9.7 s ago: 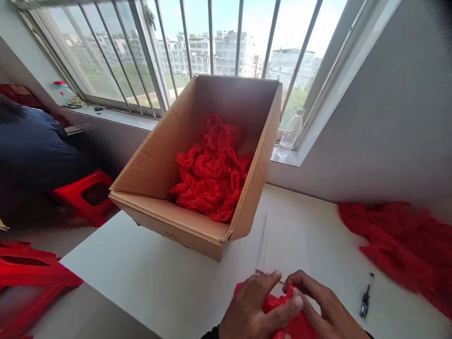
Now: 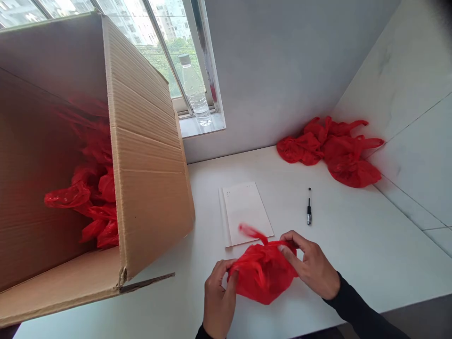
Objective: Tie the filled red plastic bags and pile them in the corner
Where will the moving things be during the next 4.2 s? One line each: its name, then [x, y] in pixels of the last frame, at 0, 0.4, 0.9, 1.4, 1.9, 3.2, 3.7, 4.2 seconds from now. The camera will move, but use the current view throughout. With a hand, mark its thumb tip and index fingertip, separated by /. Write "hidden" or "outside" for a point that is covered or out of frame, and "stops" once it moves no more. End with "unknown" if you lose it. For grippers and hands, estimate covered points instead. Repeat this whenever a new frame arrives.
filled red plastic bag: [262, 271] [259, 267] [256, 265] [252, 269] [256, 283] [263, 277] [267, 272] [268, 281]
left hand: [237, 266]/[243, 260] [235, 263]/[237, 258] [220, 262]/[223, 256] [246, 278]/[229, 276] [237, 274]/[226, 262] [234, 262]/[240, 282] [238, 263]/[248, 279] [237, 269]/[247, 268]
right hand: [282, 245]/[281, 249] [281, 244]/[279, 245] [291, 236]/[289, 235] [265, 270]/[254, 264] [269, 269]/[262, 241] [278, 260]/[269, 261] [285, 264]/[279, 267] [290, 295]/[275, 289]

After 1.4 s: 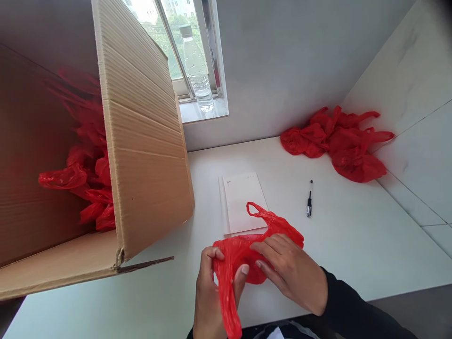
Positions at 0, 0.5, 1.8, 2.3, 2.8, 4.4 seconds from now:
filled red plastic bag: [249, 256] [252, 269] [259, 264] [263, 260] [264, 267] [251, 288]
left hand: [243, 264]/[226, 262] [234, 260]/[224, 249] [232, 248]/[237, 268] [235, 250]/[245, 265] [235, 255]/[244, 255] [275, 323]/[265, 271]
right hand: [262, 258]/[251, 251] [266, 257]/[260, 230] [275, 249]/[266, 249] [281, 252]/[275, 255] [284, 281]/[270, 275] [268, 338]/outside

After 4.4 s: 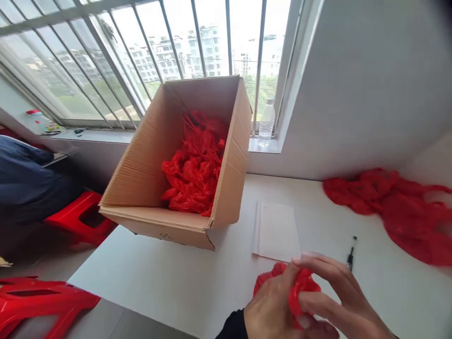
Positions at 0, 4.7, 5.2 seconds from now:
right hand: [311, 312]/[305, 312] [342, 210]/[341, 205] [374, 169]/[378, 168]

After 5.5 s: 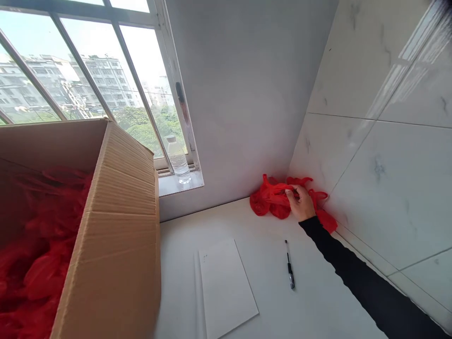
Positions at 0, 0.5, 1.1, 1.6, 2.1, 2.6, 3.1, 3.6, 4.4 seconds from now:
filled red plastic bag: [273, 197] outside outside outside outside outside outside outside outside
right hand: [287, 189]/[287, 188] outside outside outside outside outside [281, 317]/[281, 314] outside outside/[237, 322]

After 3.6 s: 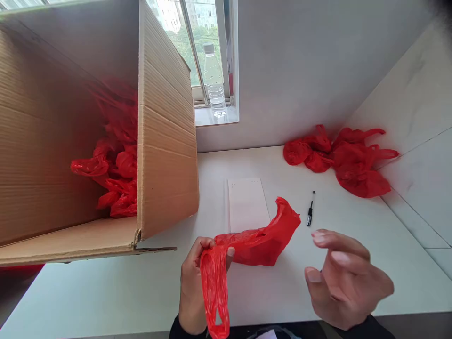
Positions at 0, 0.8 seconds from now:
filled red plastic bag: [254, 245] [242, 251]
left hand: [231, 250]/[217, 254] [228, 263]/[219, 249]
right hand: [302, 258]/[326, 250] [260, 244]/[253, 219]

